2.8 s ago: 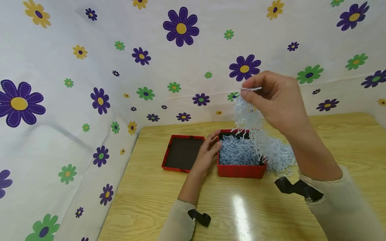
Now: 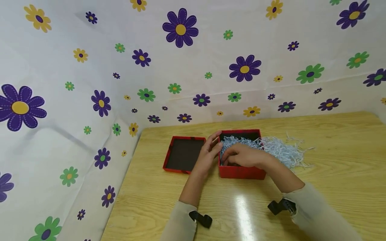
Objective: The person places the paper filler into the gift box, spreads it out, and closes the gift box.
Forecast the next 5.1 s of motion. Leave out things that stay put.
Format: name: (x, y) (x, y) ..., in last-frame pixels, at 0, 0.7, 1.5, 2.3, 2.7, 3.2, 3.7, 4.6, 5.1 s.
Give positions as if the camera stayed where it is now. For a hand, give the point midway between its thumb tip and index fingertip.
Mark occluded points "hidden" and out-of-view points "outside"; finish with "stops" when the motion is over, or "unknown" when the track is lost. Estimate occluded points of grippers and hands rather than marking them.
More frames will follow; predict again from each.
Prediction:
light blue shredded paper filler: (256, 146) (267, 152) (273, 153) (275, 141) (274, 136) (260, 130) (243, 145) (241, 152) (240, 154)
right hand: (225, 159) (287, 122) (283, 150) (286, 123) (283, 112) (258, 100) (235, 125) (227, 138) (225, 140)

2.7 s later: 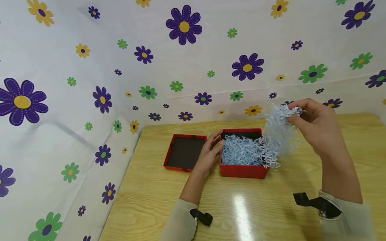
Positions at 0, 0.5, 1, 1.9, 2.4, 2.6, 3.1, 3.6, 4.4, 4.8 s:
light blue shredded paper filler: (276, 136) (263, 131) (245, 144) (242, 152) (241, 154) (243, 153) (242, 154) (248, 148) stops
right hand: (285, 113) (261, 100) (237, 124) (228, 137) (227, 139) (227, 136) (226, 139) (273, 127) (265, 143) (259, 134)

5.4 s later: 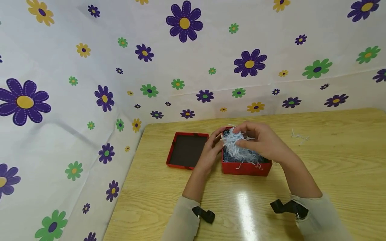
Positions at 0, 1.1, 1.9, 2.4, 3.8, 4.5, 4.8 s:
right hand: (235, 138) (239, 145) (240, 140) (232, 144) (233, 147) (242, 132) (281, 121)

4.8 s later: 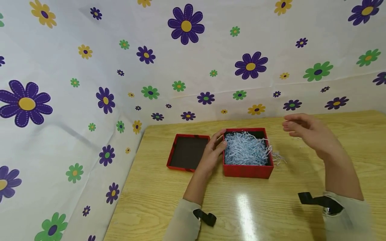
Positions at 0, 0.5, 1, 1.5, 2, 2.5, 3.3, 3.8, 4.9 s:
right hand: (282, 123) (301, 140) (273, 152) (273, 154) (272, 138) (255, 138) (268, 148) (257, 143) (243, 136)

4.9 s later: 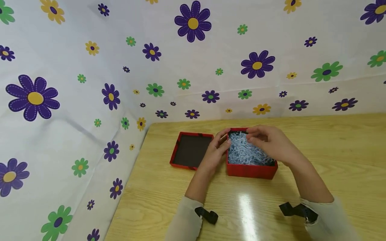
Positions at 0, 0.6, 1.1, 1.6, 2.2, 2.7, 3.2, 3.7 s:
light blue shredded paper filler: (246, 150) (253, 139) (253, 139) (253, 139) (253, 139) (253, 139) hidden hidden
red gift box base: (251, 156) (248, 152) (254, 146) (260, 144) stops
red gift box lid with ribbon bow: (192, 151) (192, 151) (192, 151) (192, 152) (198, 136) (238, 113) (256, 133) (255, 136)
left hand: (230, 134) (227, 139) (228, 137) (179, 136) (183, 133) (211, 123) (229, 131) (231, 134)
right hand: (248, 136) (265, 141) (268, 135) (210, 158) (219, 148) (269, 115) (277, 121) (271, 125)

